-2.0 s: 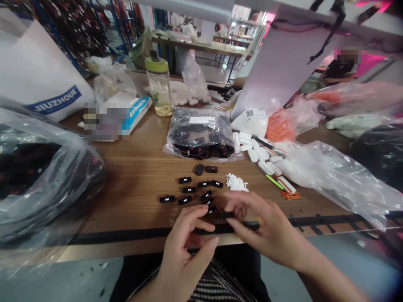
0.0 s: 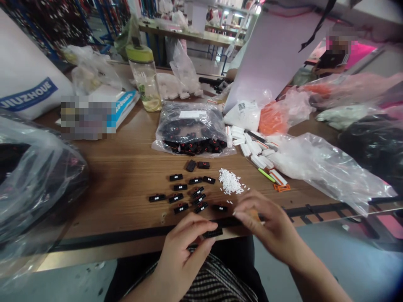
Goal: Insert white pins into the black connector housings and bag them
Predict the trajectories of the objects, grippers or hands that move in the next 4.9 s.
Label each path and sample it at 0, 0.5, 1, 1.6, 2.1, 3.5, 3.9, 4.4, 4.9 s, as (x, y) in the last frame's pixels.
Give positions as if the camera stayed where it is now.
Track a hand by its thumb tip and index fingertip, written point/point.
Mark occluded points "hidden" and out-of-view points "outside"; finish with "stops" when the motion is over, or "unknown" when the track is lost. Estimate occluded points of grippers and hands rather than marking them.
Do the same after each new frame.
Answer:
black connector housing: (213, 232) (210, 233) (207, 231) (211, 229) (211, 229) (161, 222) (163, 218) stops
black connector housing: (203, 165) (203, 165) (203, 165) (203, 165) (203, 165) (203, 165) (209, 162) (217, 229) (215, 229)
small white pin: (234, 214) (216, 231) (214, 230) (213, 230) (214, 230) hidden hidden hidden hidden
left hand: (211, 238)/(219, 230) (210, 238)/(218, 228) (208, 234)/(216, 225) (208, 235)/(216, 226) (209, 235)/(217, 226) (162, 229)/(161, 222) (161, 225)/(162, 214) (206, 236)/(219, 226) (213, 236)/(217, 226)
right hand: (240, 212)/(239, 215) (223, 234)/(219, 237) (224, 234)/(213, 231) (251, 189)/(249, 192) (231, 217)/(228, 220) (219, 167)/(214, 167) (212, 167)/(210, 164) (217, 234)/(212, 225) (247, 187)/(246, 191)

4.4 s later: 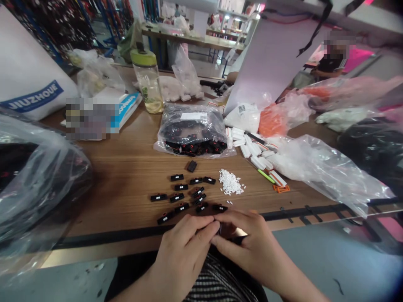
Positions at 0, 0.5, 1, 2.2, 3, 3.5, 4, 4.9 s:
small white pin: hidden hidden hidden (244, 186) (219, 227) stops
right hand: (218, 233)/(213, 224) (247, 188)/(246, 192) (252, 183)/(249, 186) (249, 186)/(248, 191) (224, 230)/(224, 237) (224, 234)/(214, 232) (247, 185)/(244, 188) (248, 186)/(249, 191)

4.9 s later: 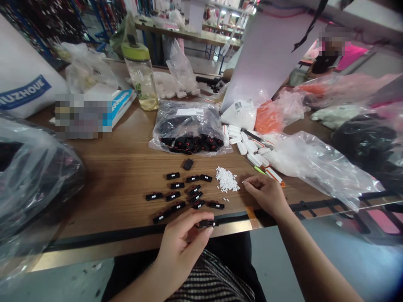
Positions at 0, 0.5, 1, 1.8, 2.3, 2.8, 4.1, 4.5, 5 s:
black connector housing: (207, 224) (209, 224) (208, 224) (207, 223) (206, 223) (207, 222) hidden (207, 165) (207, 165)
black connector housing: (188, 164) (188, 164) (188, 164) (188, 164) (188, 164) (188, 164) (187, 163) (208, 230) (213, 227)
small white pin: (242, 183) (221, 218) (213, 225) (212, 223) hidden hidden hidden hidden hidden
left hand: (208, 230)/(213, 219) (208, 228)/(215, 217) (208, 229)/(216, 219) (207, 228)/(215, 218) (207, 229)/(214, 218) (206, 230)/(211, 213) (207, 234)/(211, 221) (211, 236)/(208, 210) (210, 234)/(218, 224)
right hand: (244, 183)/(245, 188) (228, 217)/(228, 223) (219, 226)/(219, 230) (219, 224)/(219, 229) (221, 230)/(206, 226) (216, 230)/(208, 222) (197, 165)/(191, 164) (224, 233)/(215, 230) (246, 191)/(242, 191)

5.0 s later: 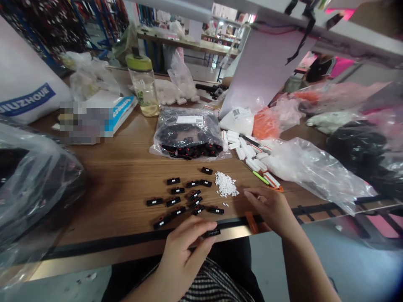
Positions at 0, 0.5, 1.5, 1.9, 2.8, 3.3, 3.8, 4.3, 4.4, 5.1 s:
right hand: (245, 196)/(241, 196) (243, 193)/(239, 194) (246, 193)/(245, 197) (221, 235)/(218, 238) (239, 201)/(233, 199) (244, 189)/(238, 190) (242, 187)/(240, 193) (245, 185)/(240, 186) (245, 187)/(240, 189) (234, 206)/(232, 209)

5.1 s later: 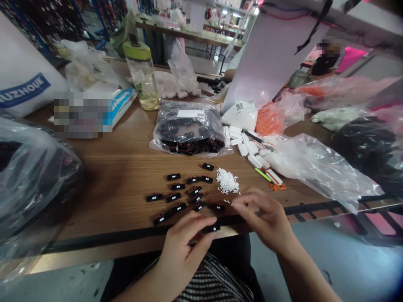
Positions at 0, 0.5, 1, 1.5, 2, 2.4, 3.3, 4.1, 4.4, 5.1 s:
black connector housing: (212, 228) (207, 227) (211, 228) (205, 243) (178, 161) (180, 163) (182, 164) stops
green-handled pick tool: (263, 174) (263, 174) (263, 174) (263, 172) (261, 147) (210, 141) (204, 146) (201, 151) (198, 151) (201, 148)
left hand: (210, 233)/(218, 223) (210, 233)/(218, 220) (210, 234)/(218, 224) (202, 245)/(214, 236) (179, 165)/(184, 162) (182, 168)/(185, 162) (185, 167)/(188, 164) stops
right hand: (236, 203)/(234, 206) (221, 232)/(209, 230) (237, 210)/(227, 203) (262, 173)/(261, 174) (243, 151)/(244, 151) (202, 137)/(203, 147) (202, 144)/(201, 156) (197, 153)/(197, 162) (194, 153)/(195, 164) (198, 148)/(198, 159)

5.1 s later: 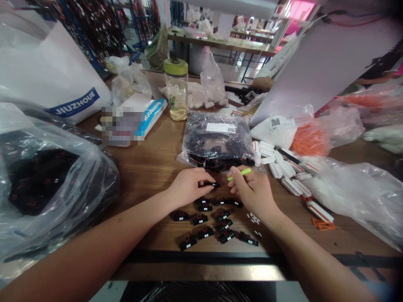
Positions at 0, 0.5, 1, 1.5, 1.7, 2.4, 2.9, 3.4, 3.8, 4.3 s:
black connector housing: (202, 201) (202, 201) (202, 201) (202, 201) (202, 201) (202, 201) (202, 200) (205, 193) stops
green-handled pick tool: (239, 174) (245, 175) (240, 176) (240, 176) (237, 172) (253, 174) (249, 178) (244, 185) (239, 186) (240, 186)
left hand: (213, 187)/(215, 185) (211, 187)/(214, 185) (211, 187)/(214, 185) (211, 187)/(214, 185) (211, 187)/(214, 185) (199, 194)/(202, 193) (202, 202)/(206, 197) (202, 196)/(208, 193) stops
right hand: (231, 170)/(229, 181) (237, 169)/(234, 179) (233, 172)/(228, 180) (231, 170)/(228, 179) (228, 168)/(226, 180) (247, 167)/(238, 177) (243, 170)/(235, 180) (236, 179)/(230, 188) (230, 182)/(225, 190) (232, 182)/(226, 190)

